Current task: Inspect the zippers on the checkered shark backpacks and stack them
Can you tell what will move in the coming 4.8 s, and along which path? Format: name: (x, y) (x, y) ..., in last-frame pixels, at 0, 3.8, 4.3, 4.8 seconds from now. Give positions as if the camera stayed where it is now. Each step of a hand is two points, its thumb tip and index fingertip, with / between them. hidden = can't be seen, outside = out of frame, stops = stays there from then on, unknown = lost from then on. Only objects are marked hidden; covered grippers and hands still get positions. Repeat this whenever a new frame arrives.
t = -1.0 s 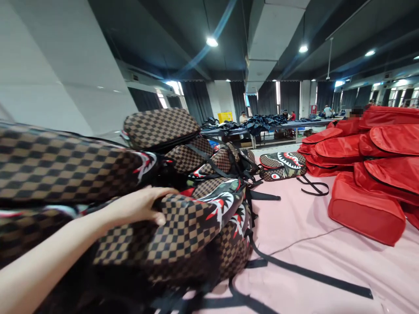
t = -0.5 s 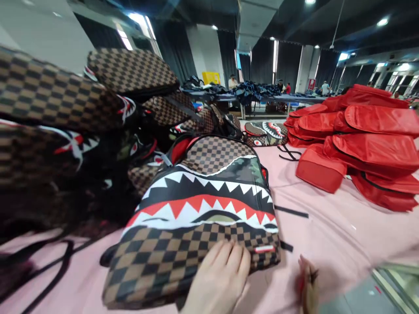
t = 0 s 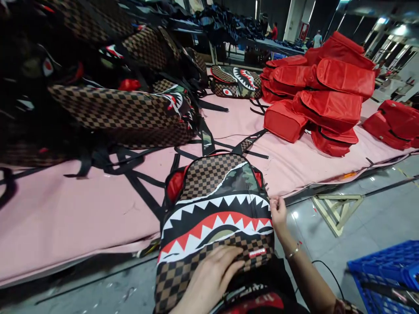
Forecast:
checkered shark backpack: (216, 222) (216, 218) (217, 209) (221, 213)
right hand: (271, 202)/(271, 200) (251, 169)/(250, 177) (238, 213)/(240, 206) (262, 186)/(264, 183)

